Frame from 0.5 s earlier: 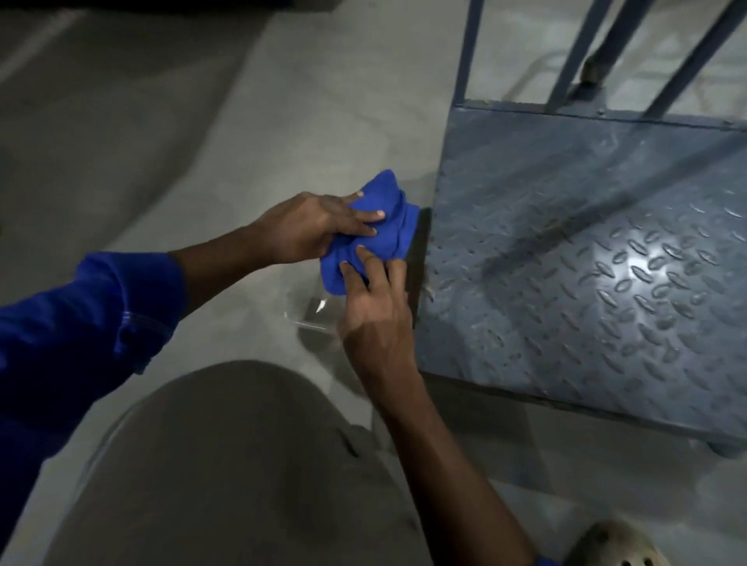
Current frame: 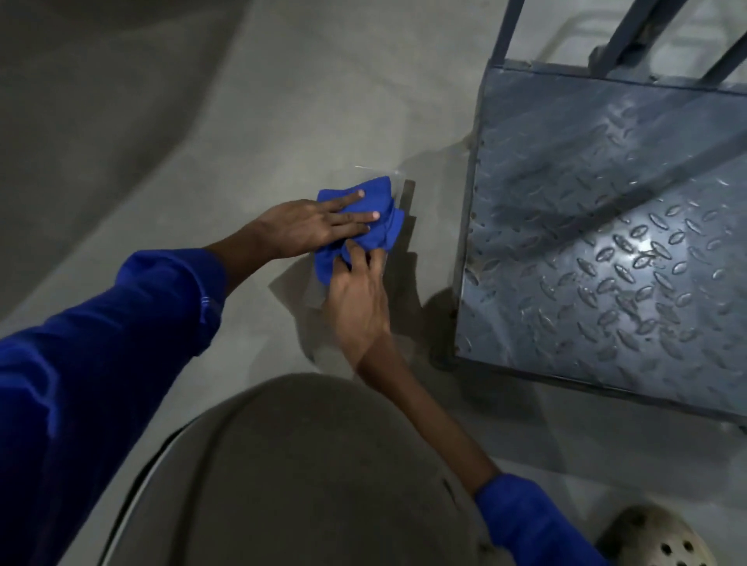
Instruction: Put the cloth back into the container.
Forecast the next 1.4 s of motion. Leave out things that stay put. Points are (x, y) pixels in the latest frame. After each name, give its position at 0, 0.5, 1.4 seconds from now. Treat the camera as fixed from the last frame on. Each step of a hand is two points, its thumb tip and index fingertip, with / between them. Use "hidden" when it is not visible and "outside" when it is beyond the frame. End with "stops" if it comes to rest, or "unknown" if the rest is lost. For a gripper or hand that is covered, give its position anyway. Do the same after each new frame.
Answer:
blue folded cloth: (358, 228) (356, 246) (356, 249)
left hand: (322, 227)/(365, 215) (362, 252)/(376, 220) (358, 235)/(381, 201)
right hand: (346, 285)/(347, 264) (340, 292)/(347, 264) (342, 292)/(346, 295)

